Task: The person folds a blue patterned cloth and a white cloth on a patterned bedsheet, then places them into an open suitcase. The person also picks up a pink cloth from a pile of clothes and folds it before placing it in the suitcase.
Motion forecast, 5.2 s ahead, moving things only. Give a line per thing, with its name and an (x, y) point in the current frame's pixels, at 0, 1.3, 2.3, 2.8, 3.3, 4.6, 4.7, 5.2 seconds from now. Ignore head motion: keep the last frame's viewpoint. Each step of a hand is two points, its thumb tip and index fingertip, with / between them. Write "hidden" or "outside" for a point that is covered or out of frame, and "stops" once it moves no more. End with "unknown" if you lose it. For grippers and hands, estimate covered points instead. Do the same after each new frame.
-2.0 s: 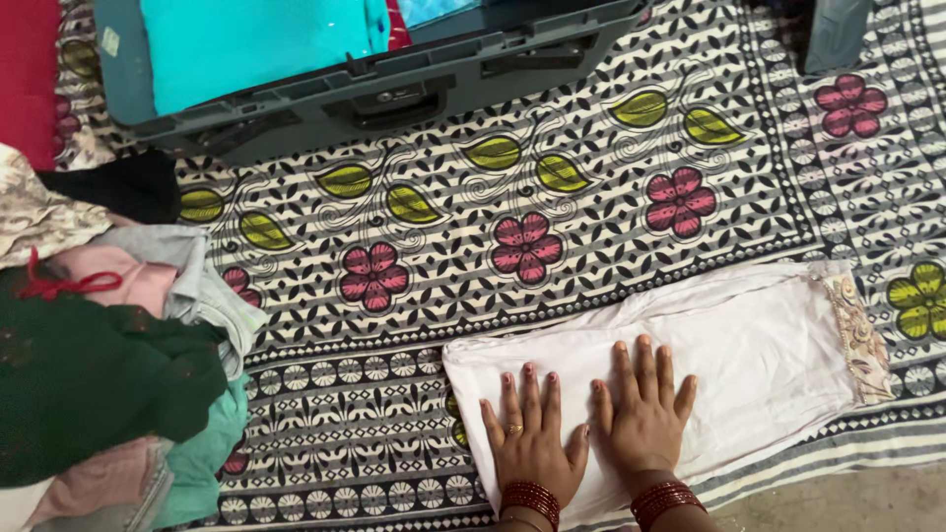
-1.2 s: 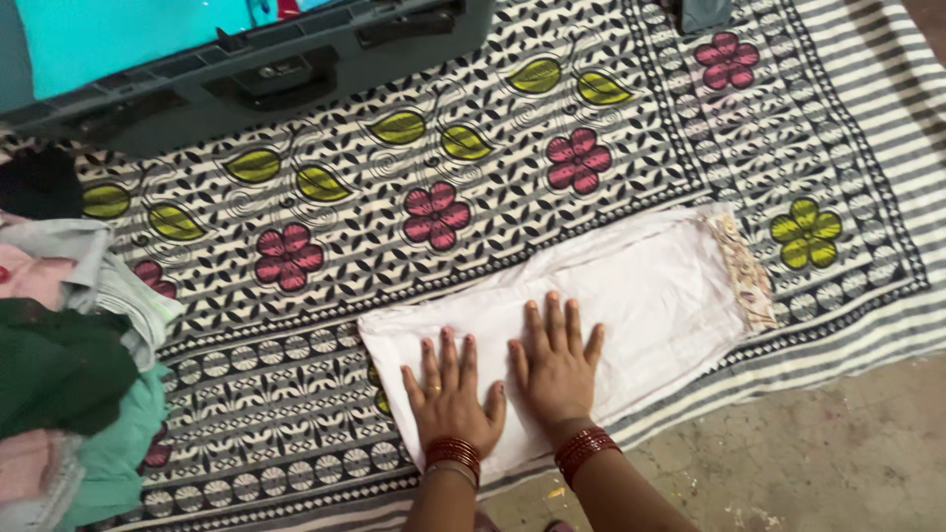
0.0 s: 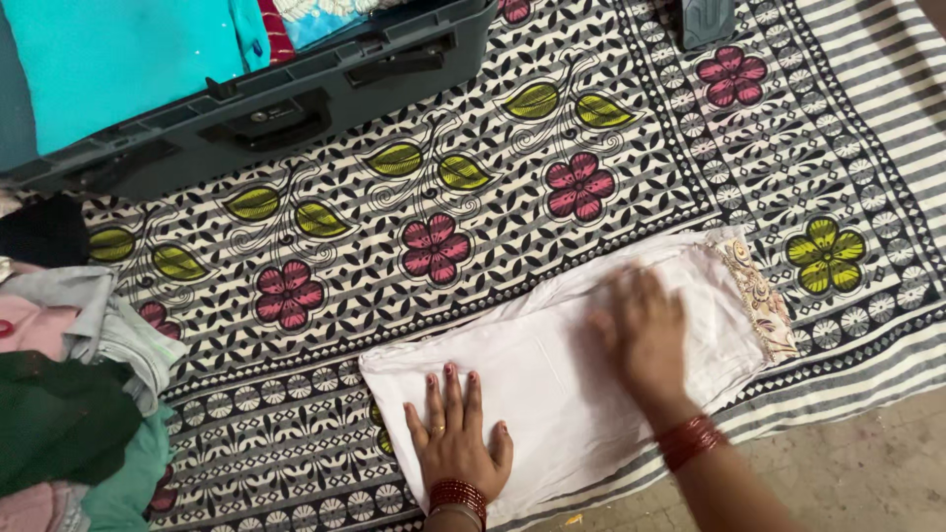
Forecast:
white cloth with embroidered hem: (569, 369) (569, 369) (569, 369) (564, 361) (564, 372) (718, 336) (721, 328) (693, 302)
left hand: (498, 426)/(469, 371) (493, 422)/(466, 369) (385, 416)/(346, 375) (442, 468)/(415, 461) (446, 452)/(430, 425) (711, 215)/(663, 160) (741, 243)/(701, 174) (656, 328)/(620, 261)
right hand: (600, 305)/(617, 269) (525, 432)/(539, 387) (528, 439)/(539, 391) (521, 433)/(537, 386) outside/(469, 464) (819, 346)/(806, 305) (830, 344)/(823, 316) (687, 327)/(700, 285)

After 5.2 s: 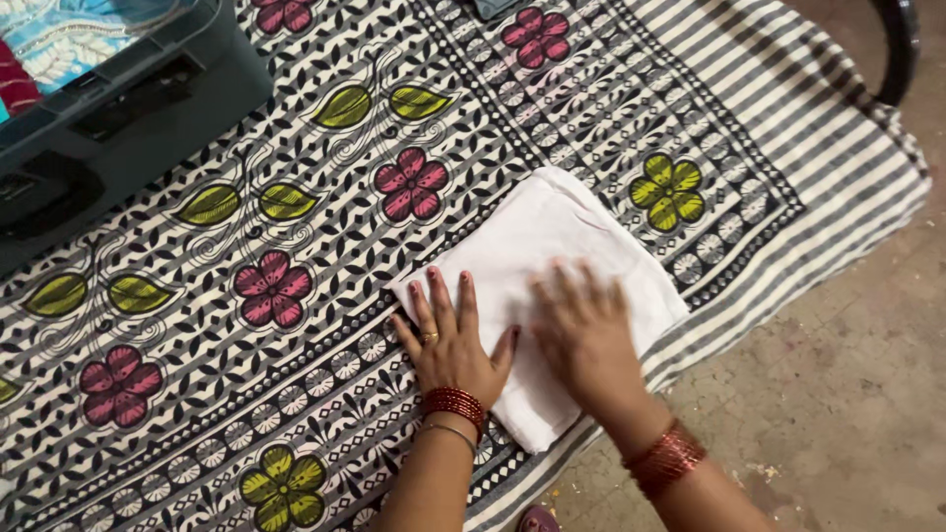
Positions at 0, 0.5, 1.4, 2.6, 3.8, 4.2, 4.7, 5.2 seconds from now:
white cloth with embroidered hem: (540, 296) (540, 296) (540, 296) (540, 296) (522, 295) (501, 340) (177, 447) (103, 364)
left hand: (513, 329)/(463, 269) (510, 325)/(462, 266) (500, 325)/(459, 266) (497, 325)/(462, 267) (490, 322)/(455, 267) (482, 347)/(448, 292) (299, 395)/(330, 340) (126, 366)/(156, 314)
right hand: (539, 321)/(542, 276) (534, 210)/(542, 162) (539, 193)/(526, 160) (512, 226)/(517, 176) (564, 260)/(592, 266) (563, 291)/(574, 271) (201, 385)/(244, 344) (218, 289)/(249, 282)

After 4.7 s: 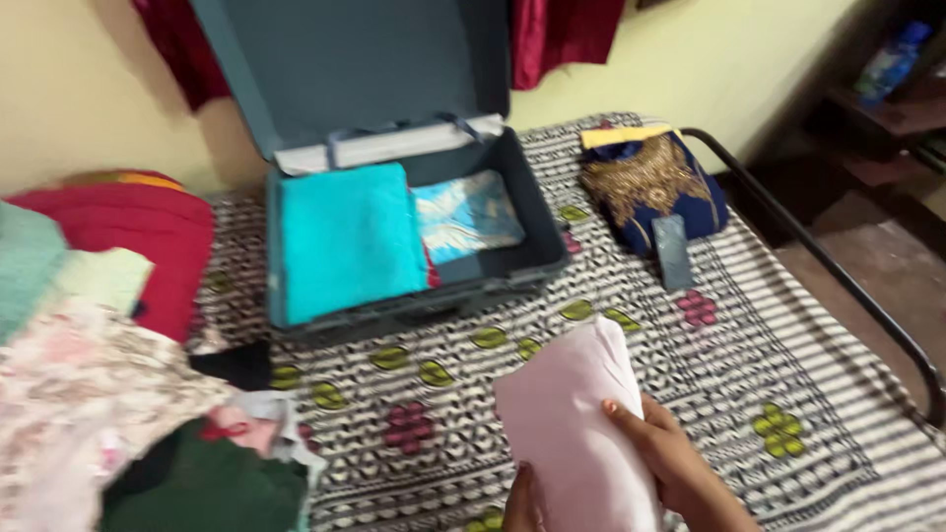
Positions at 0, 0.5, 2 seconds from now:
white cloth with embroidered hem: (579, 436) (512, 391) (497, 283)
left hand: (572, 455)/(577, 433) (467, 406)/(474, 384) (468, 323)/(467, 313)
right hand: (610, 407)/(599, 402) (567, 376)/(559, 380) (532, 316)/(537, 272)

